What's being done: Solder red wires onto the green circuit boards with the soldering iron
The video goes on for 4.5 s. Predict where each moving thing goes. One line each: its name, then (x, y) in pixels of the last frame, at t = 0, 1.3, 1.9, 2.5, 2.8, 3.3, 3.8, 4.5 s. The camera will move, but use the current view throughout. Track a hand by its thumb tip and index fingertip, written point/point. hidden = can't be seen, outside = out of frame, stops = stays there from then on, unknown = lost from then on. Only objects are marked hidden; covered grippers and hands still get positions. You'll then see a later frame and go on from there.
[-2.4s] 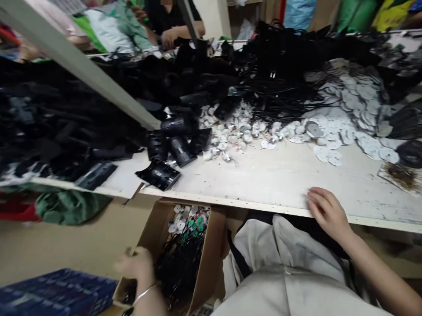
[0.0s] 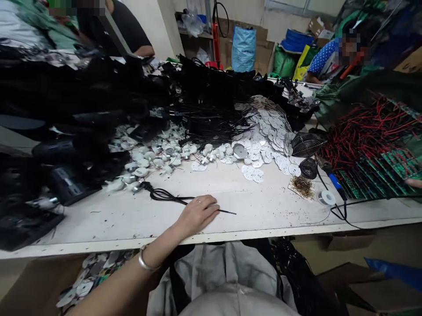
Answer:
black power cord: (168, 197) (161, 204) (165, 206) (167, 208) (172, 209) (162, 213) (153, 207) (131, 221)
green circuit board panel with red wires: hidden (278, 241) (225, 200) stops
left hand: (219, 212)/(221, 209) (214, 206)/(217, 205) (215, 222)/(217, 223) (220, 229)/(224, 225) (219, 228)/(223, 225) (215, 224)/(218, 224) (209, 221)/(212, 220) (206, 210)/(205, 210)

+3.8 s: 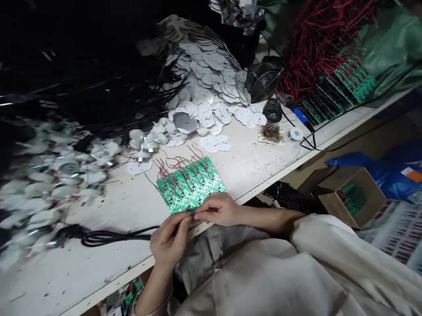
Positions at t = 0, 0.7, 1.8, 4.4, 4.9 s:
black power cord: (112, 236) (100, 263) (105, 257) (105, 261) (105, 261)
left hand: (188, 218)/(190, 216) (178, 210)/(177, 210) (190, 211)/(190, 210) unknown
right hand: (189, 222)/(194, 217) (261, 138)/(263, 129) (273, 132)/(271, 133) unknown

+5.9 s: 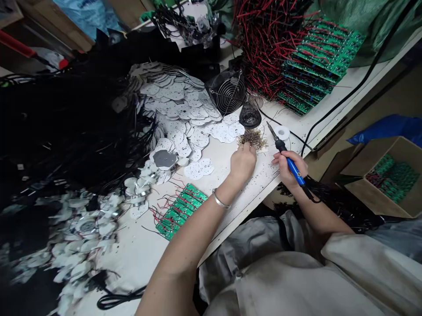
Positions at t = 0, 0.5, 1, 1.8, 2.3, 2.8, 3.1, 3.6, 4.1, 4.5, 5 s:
black power cord: (119, 298) (119, 298) (119, 298) (119, 298) (119, 298) (124, 299) (117, 310) outside outside outside outside
blue-handled soldering iron: (289, 162) (289, 162) (288, 165) (288, 158) (287, 157) (288, 171) (225, 220) (200, 250) (194, 261) (194, 260) (235, 248)
left hand: (250, 152)/(252, 153) (247, 153)/(248, 154) (241, 140)/(241, 138) (231, 154)/(231, 156) (171, 235)/(172, 235) (186, 263)/(183, 257) (187, 269)/(186, 261) (174, 274)/(179, 269) (165, 285)/(177, 273) (168, 279)/(175, 274) (179, 262)/(181, 265)
right hand: (279, 159)/(281, 154) (280, 158)/(282, 154) (278, 160)/(280, 155) (279, 150)/(278, 147) (277, 150)/(278, 146) (281, 165)/(280, 161) (221, 221)/(216, 207) (191, 256)/(181, 254) (183, 267)/(177, 267) (188, 261)/(177, 263) (222, 247)/(221, 242)

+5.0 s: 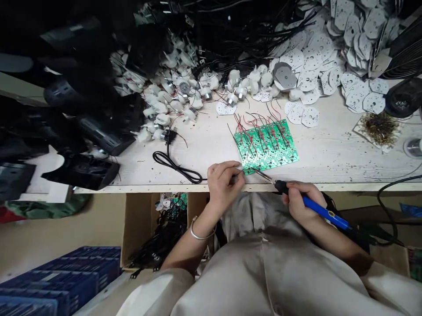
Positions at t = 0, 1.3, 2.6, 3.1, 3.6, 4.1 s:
black power cord: (177, 167) (182, 165) (187, 165) (188, 165) (190, 164) (191, 162)
blue-handled soldering iron: (305, 201) (294, 203) hidden (296, 205) (295, 201) (294, 197)
right hand: (287, 191)/(287, 186) (275, 190)/(273, 190) unknown

